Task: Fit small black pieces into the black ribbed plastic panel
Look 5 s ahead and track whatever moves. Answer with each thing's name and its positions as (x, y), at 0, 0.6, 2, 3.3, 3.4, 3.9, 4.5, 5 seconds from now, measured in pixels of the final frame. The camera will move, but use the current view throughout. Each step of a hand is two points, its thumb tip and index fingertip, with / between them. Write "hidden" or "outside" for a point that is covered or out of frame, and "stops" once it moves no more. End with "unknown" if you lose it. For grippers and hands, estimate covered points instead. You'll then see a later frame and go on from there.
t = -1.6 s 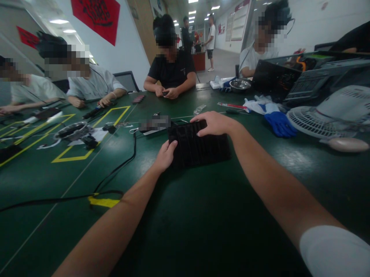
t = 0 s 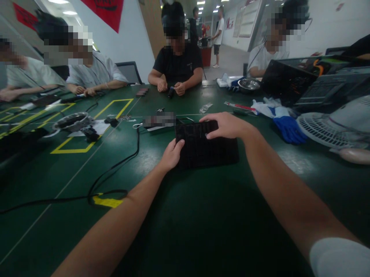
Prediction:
right hand: (208, 137)/(199, 123) (202, 134)/(197, 122) (207, 137)/(198, 122) (199, 134)/(198, 122) (200, 133)/(198, 122) (206, 133)/(200, 123) (209, 135)/(200, 123) (209, 135)/(201, 123)

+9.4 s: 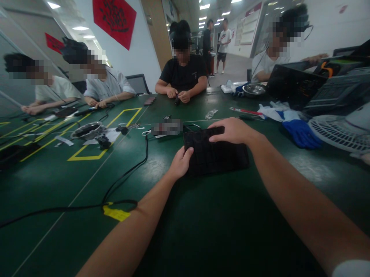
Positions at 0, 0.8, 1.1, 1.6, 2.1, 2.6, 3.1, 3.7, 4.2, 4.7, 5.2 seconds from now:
right hand: (209, 140)/(207, 130) (215, 138)/(206, 129) (214, 141)/(206, 130) (215, 142)/(206, 130) (213, 142)/(206, 130) (214, 141)/(206, 129) (215, 143)/(205, 130) (212, 142)/(206, 130) (214, 140)/(206, 130) (215, 139)/(206, 129) (216, 143)/(206, 129)

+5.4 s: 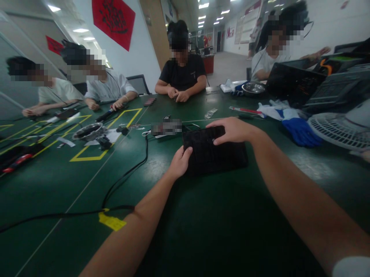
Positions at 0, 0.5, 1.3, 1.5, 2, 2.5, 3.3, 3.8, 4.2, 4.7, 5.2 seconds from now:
black ribbed plastic panel: (214, 151) (215, 150) (215, 150) (215, 149) (214, 150) (215, 149) (215, 148) (212, 148) (211, 143) (223, 154) (209, 152)
left hand: (192, 147)/(195, 148) (191, 146)/(194, 148) (191, 146)/(195, 147) (192, 147)/(195, 148) (192, 146)/(195, 147) (192, 146)/(195, 147) (194, 148)/(194, 142) (197, 154)/(194, 144) (195, 152)/(188, 141) (201, 154)/(200, 146) (188, 146)/(186, 142)
right hand: (214, 143)/(205, 128) (209, 143)/(206, 129) (211, 138)/(206, 129) (213, 137)/(206, 128) (215, 138)/(206, 127) (217, 140)/(206, 128) (246, 138)/(251, 125) (237, 153)/(237, 139) (244, 147)/(242, 137) (246, 143)/(240, 140) unknown

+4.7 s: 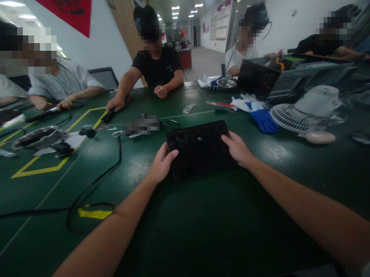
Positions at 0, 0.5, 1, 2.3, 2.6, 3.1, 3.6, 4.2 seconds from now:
black ribbed plastic panel: (200, 148) (187, 148) (196, 157) (265, 139) (265, 141) (264, 139) (270, 134) (267, 123)
left hand: (178, 151)/(177, 143) (164, 144)/(163, 140) (166, 146)/(168, 139) (168, 146)/(170, 146) stops

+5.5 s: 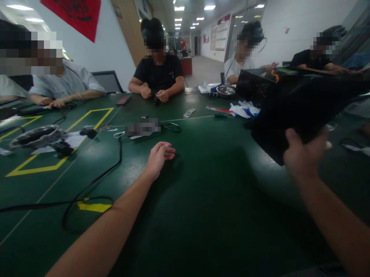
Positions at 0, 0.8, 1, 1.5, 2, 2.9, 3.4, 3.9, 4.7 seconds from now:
black ribbed plastic panel: (301, 112) (186, 156) (186, 155) (183, 157) (184, 157) (187, 157) stops
small black plastic piece: hidden hidden hidden (249, 123) hidden hidden (251, 125) (247, 126) (220, 131)
left hand: (169, 145)/(170, 146) (168, 152)/(168, 144) stops
right hand: (282, 131)/(303, 112) (196, 167)/(191, 152) (227, 133)/(226, 129) (251, 127)/(253, 122) (240, 132)/(239, 128) (234, 127)/(233, 128) (242, 128)/(246, 126) (242, 128)/(250, 123) (221, 139)/(225, 135)

